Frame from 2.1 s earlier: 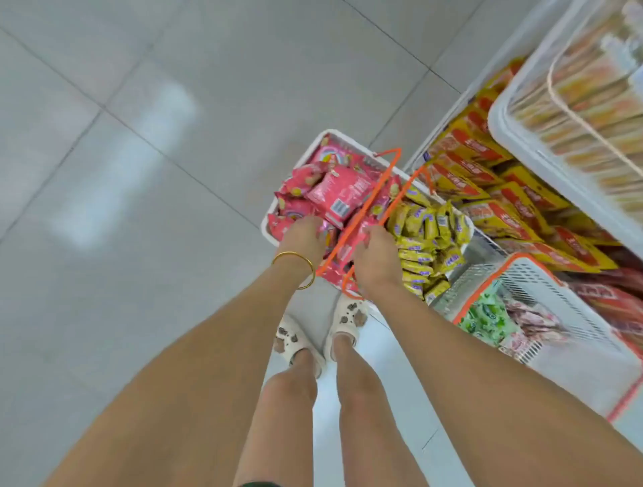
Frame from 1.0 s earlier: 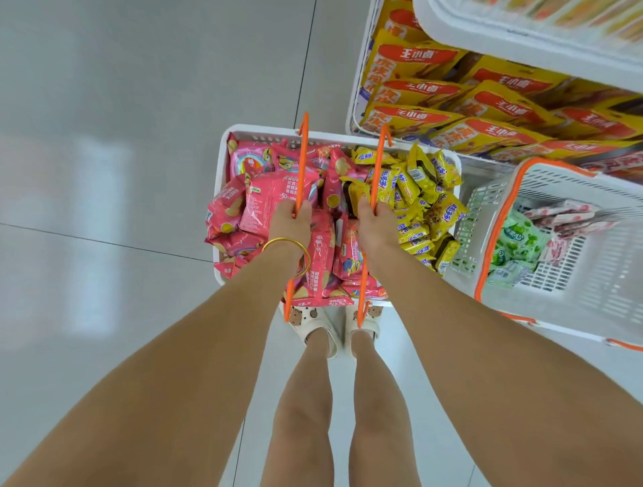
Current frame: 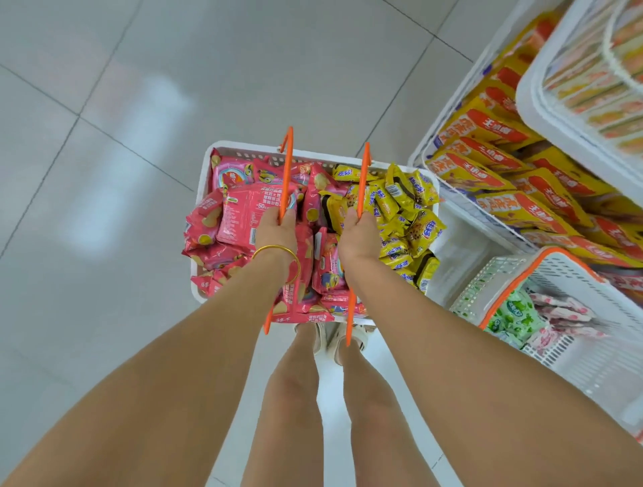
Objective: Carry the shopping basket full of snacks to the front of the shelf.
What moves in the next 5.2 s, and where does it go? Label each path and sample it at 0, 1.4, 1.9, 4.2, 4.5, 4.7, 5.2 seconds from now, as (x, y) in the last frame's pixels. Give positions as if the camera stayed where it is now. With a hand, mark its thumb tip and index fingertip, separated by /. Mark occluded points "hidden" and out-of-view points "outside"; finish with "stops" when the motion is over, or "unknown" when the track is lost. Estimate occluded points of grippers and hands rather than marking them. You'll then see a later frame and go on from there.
white shopping basket with orange handles: (315, 233) outside outside outside outside outside outside
left hand: (287, 207)/(293, 218) outside outside outside outside outside outside
right hand: (355, 205)/(349, 218) outside outside unknown

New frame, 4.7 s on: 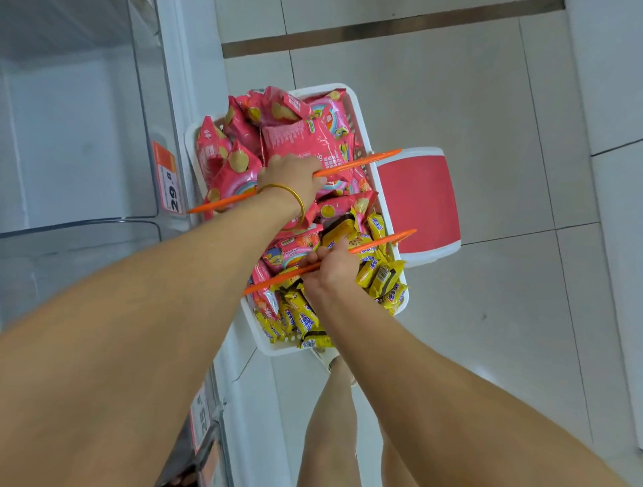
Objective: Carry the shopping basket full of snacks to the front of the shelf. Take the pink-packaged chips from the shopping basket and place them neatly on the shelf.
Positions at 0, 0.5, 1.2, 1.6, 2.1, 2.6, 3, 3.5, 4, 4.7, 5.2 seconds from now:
white shopping basket with orange handles: (298, 221) (295, 201) (296, 190) (307, 185) (294, 190) (306, 208) (274, 210) stops
clear plastic bin with 25.8 tag: (65, 263) (65, 263) (65, 263) (65, 263) (65, 263) (65, 263) (65, 263) (74, 362) (77, 365) (107, 351) (130, 347)
clear plastic bin with 29.8 tag: (80, 131) (80, 131) (80, 131) (80, 131) (80, 131) (80, 131) (80, 131) (88, 109) (71, 99) (100, 95) (120, 103)
left hand: (321, 171)/(315, 169) (318, 166)/(313, 163) (301, 156)/(297, 156) (284, 140)/(282, 139) (275, 155)/(256, 117) (244, 162)/(227, 157) (230, 179)/(215, 166) (193, 282)/(156, 284) (177, 315)/(152, 290) (211, 311)/(192, 287) (236, 309)/(217, 283)
right hand: (338, 242)/(332, 242) (322, 226)/(316, 228) (312, 231)/(301, 234) (343, 183)/(339, 190) (286, 124)/(277, 126) (262, 95)/(262, 91) (209, 115)/(193, 112) (171, 194)/(142, 193) (160, 177)/(138, 205) (170, 179)/(156, 203) (197, 177)/(180, 202)

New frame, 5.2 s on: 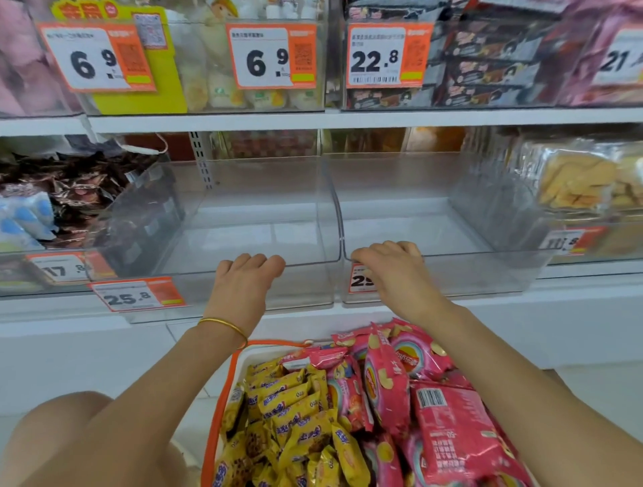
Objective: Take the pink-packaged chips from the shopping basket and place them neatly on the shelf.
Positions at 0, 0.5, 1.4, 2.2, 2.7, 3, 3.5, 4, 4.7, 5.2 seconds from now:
pink Lay's chip bag: (387, 377) (387, 377) (387, 384) (408, 314) (416, 211) (383, 191) (355, 196) (354, 198) (358, 191) (358, 191)
left hand: (237, 302)/(268, 279) (239, 290)/(262, 277) (258, 288)/(267, 260) (401, 285)/(397, 276) (365, 180)/(363, 197) (368, 202)/(337, 188) (339, 212)/(343, 175) (341, 210)/(345, 172) (386, 311)/(399, 292) (384, 341)/(389, 330)
right hand: (377, 267)/(351, 251) (369, 266)/(344, 249) (357, 359)/(376, 343) (432, 301)/(412, 277) (428, 207)/(420, 216) (376, 191)/(383, 191) (355, 207)/(373, 195) (345, 211)/(361, 199) (436, 305)/(438, 308) (406, 356)/(427, 340)

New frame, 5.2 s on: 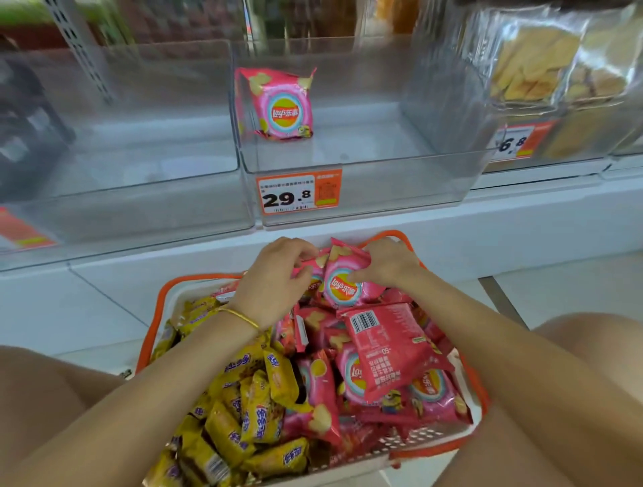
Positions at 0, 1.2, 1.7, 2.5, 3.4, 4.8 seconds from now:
pink Lay's chip bag: (350, 278) (351, 88) (291, 116) (292, 117) (292, 99) (292, 99)
pink Lay's chip bag: (390, 346) (390, 346) (390, 346) (390, 346) (392, 363) (340, 166)
left hand: (310, 264)/(317, 252) (266, 61)/(231, 45) (265, 119)/(248, 70) (263, 104)/(247, 69) (344, 310)/(352, 293) (276, 59)/(275, 106)
right hand: (343, 277)/(367, 260) (337, 76)/(339, 84) (291, 131)/(304, 110) (296, 134)/(315, 122) (365, 369)/(359, 305) (335, 153)/(326, 147)

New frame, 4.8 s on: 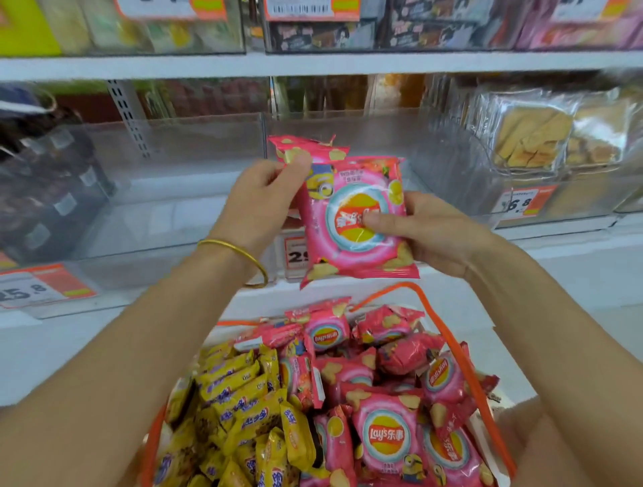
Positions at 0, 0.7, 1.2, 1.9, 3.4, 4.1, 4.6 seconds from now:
pink Lay's chip bag: (357, 221) (353, 207) (340, 155) (319, 193) stops
left hand: (312, 147)/(307, 180) (377, 169)/(353, 167) (327, 127)/(288, 135) (286, 192)/(284, 150) (294, 189)/(288, 152) (306, 196)/(309, 185) (304, 206)/(305, 192)
right hand: (362, 225)/(351, 215) (360, 188)/(354, 178) (359, 153)/(362, 156) (313, 212)/(323, 189) (316, 198)/(333, 193) (324, 174)/(336, 187) (325, 175)/(334, 194)

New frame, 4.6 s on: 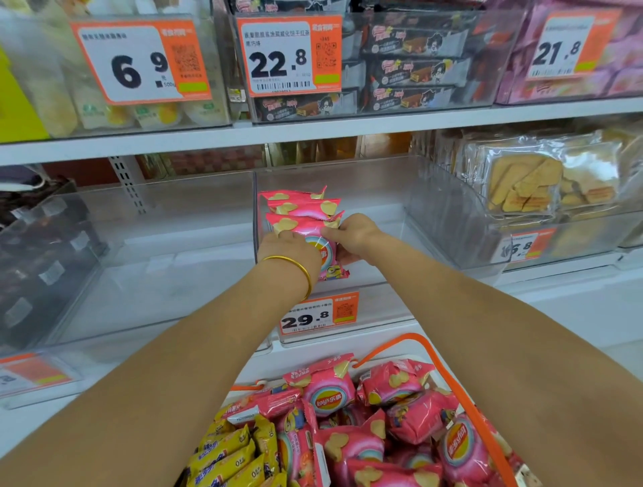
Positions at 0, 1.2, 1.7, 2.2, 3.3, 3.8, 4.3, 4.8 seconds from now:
pink Lay's chip bag: (465, 444) (465, 444) (455, 448) (426, 423) (330, 216) (312, 262) (319, 273) (308, 286)
pink Lay's chip bag: (395, 476) (395, 476) (395, 476) (395, 476) (395, 476) (395, 476) (395, 476) outside
left hand: (297, 266)/(298, 249) outside/(459, 438) (473, 463)/(453, 421) (419, 416)/(410, 409) (321, 190)/(289, 177) (285, 237)/(289, 221) (295, 259)/(308, 258) (350, 415)/(360, 412)
right hand: (318, 229)/(329, 247) (474, 437)/(490, 453) (471, 444)/(471, 447) (502, 432)/(503, 448) (337, 226)/(344, 200) (315, 277)/(326, 246) (374, 313)/(379, 303) outside/(399, 473)

